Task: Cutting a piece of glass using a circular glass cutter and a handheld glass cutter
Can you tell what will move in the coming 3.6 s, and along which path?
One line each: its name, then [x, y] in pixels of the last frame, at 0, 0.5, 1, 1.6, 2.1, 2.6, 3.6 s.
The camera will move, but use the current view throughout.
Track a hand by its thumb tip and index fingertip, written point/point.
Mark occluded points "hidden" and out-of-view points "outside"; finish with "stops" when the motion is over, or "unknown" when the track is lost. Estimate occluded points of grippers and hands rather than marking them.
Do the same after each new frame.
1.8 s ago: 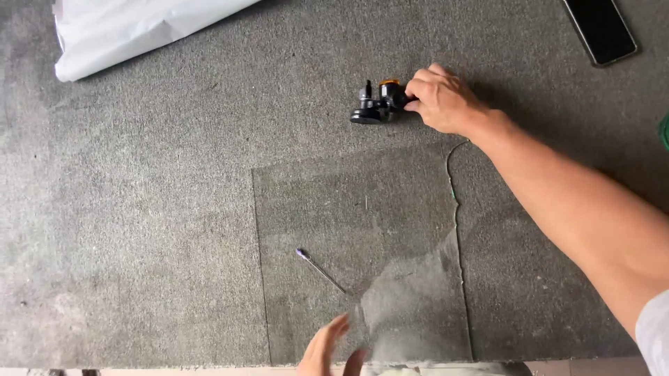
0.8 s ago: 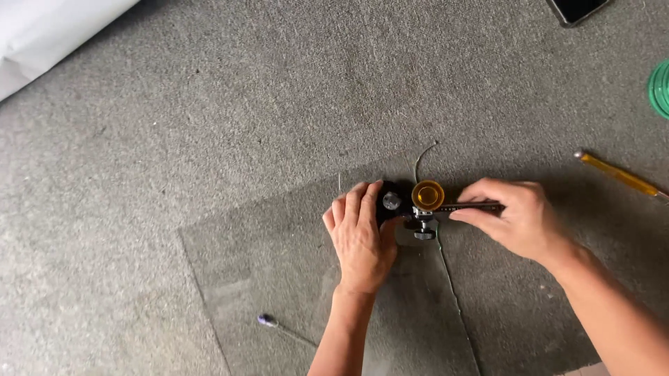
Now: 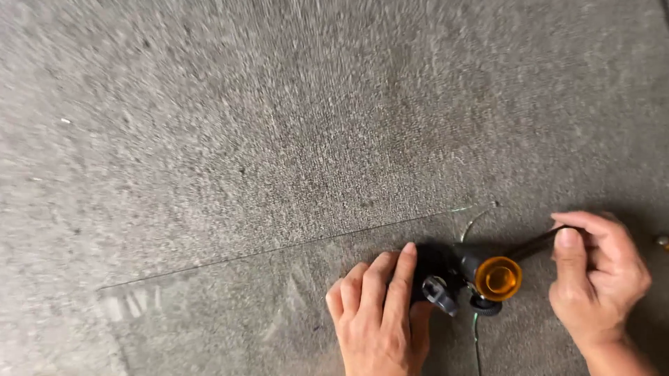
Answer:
black circular glass cutter with amber knob: [487, 279] [493, 270] [491, 263] [470, 297] [452, 323] [455, 297] [428, 302]
left hand: [431, 295]/[408, 246] [424, 279]/[409, 248] [445, 281]/[446, 250] [401, 305]/[389, 262] [391, 326]/[390, 275] [415, 323]/[409, 265] [406, 325]/[402, 275]
right hand: [566, 227]/[559, 216] [563, 176]/[559, 167] [505, 149]/[510, 128] [553, 257]/[543, 251] [543, 290]/[536, 285] [546, 277]/[542, 272] [401, 308]/[429, 311]

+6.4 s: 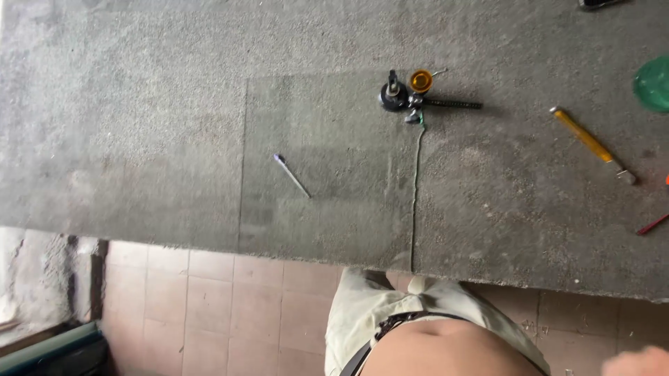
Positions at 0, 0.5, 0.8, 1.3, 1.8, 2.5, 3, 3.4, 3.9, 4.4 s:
thin swab stick with purple tip: [292, 175] [292, 175] [292, 175] [292, 175] [292, 175] [338, 143] [488, 213] [625, 277] outside hidden
right hand: [614, 304]/[591, 287] [559, 214]/[558, 221] [346, 177]/[350, 168] [334, 176]/[343, 161] outside [348, 158]/[353, 160] [526, 318]/[521, 305] unknown

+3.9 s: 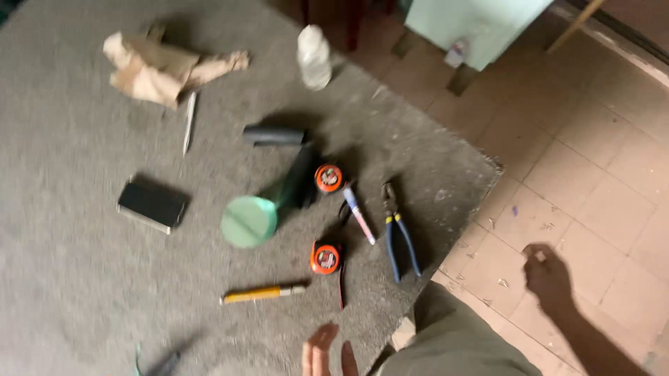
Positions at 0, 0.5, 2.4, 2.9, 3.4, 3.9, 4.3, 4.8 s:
thin swab stick with purple tip: [524, 235] hidden [313, 358] outside outside outside outside outside
left hand: [346, 341]/[339, 327] [437, 189]/[425, 171] unknown
right hand: [529, 255]/[527, 258] [496, 146]/[486, 144] [337, 341]/[331, 336] [206, 370]/[212, 368] outside outside outside [131, 367]/[138, 368]

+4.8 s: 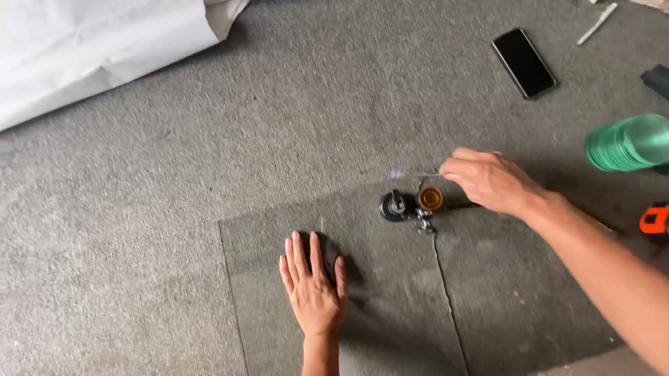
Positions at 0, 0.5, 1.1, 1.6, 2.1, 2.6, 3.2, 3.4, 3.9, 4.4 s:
black circular glass cutter with amber knob: [424, 208] [424, 208] [424, 208] [424, 205] [425, 207] [390, 220] [385, 247] [384, 229] [401, 173] [425, 184]
thin swab stick with purple tip: [420, 174] [467, 185] [346, 255] [346, 255] [331, 250] [318, 245] [311, 250] stops
left hand: [340, 258]/[311, 233] [336, 259]/[308, 234] [331, 260]/[302, 236] [348, 260]/[301, 235] [333, 260]/[294, 239] [312, 261]/[306, 263] [311, 266]/[291, 262] [311, 270]/[293, 263] [313, 266]/[297, 260] [315, 263]/[298, 257]
right hand: [452, 171]/[450, 177] [484, 216]/[479, 218] [388, 274]/[390, 277] [457, 203]/[461, 198] [455, 223]/[462, 224] [395, 252]/[399, 257] [392, 249]/[356, 224] [381, 242]/[352, 196] [390, 168]/[412, 108] [426, 180]/[470, 149]

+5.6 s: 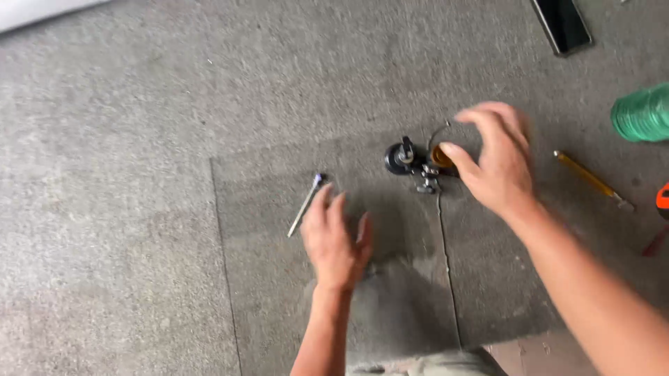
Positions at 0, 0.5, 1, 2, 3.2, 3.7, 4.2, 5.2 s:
black circular glass cutter with amber knob: [431, 166] [423, 172] [444, 189] [444, 218] hidden [435, 228] [434, 225] [429, 197]
thin swab stick with purple tip: [305, 206] [305, 206] [305, 206] [305, 206] hidden [295, 207] [272, 214] [272, 214]
yellow handheld glass cutter: [594, 181] [594, 181] [594, 181] [453, 145] hidden [549, 165] stops
left hand: [365, 212]/[342, 190] [411, 174]/[394, 139] [427, 209]/[411, 180] [436, 237]/[410, 206] [412, 212]/[401, 195] [291, 215]/[282, 220] [336, 228]/[313, 209] [417, 222]/[398, 198]
right hand: [448, 142]/[467, 115] [400, 160]/[400, 141] [545, 165]/[550, 165] [458, 154]/[461, 148] unknown

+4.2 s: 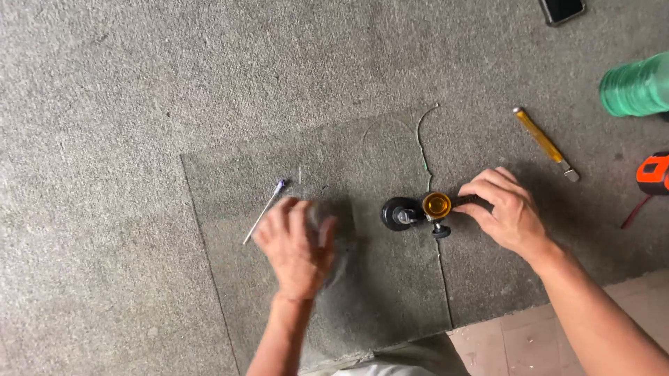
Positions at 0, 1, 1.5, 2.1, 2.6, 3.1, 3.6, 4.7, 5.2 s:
black circular glass cutter with amber knob: [431, 212] [427, 185] [412, 178] [415, 179] [440, 202] [433, 221] [434, 213] [418, 212] [434, 208]
left hand: [332, 222]/[307, 204] [416, 212]/[394, 188] [405, 206]/[386, 185] [406, 208]/[388, 186] [405, 215]/[391, 189] [403, 217]/[392, 187] [404, 225]/[399, 184] [404, 219]/[394, 185] [335, 231]/[308, 200]
right hand: [458, 207]/[461, 196] [439, 126]/[439, 110] [398, 119]/[395, 102] [399, 120]/[395, 104] [482, 166]/[482, 159] [484, 211]/[483, 211] [490, 203]/[491, 199] [403, 192]/[421, 201] [485, 185]/[486, 184]

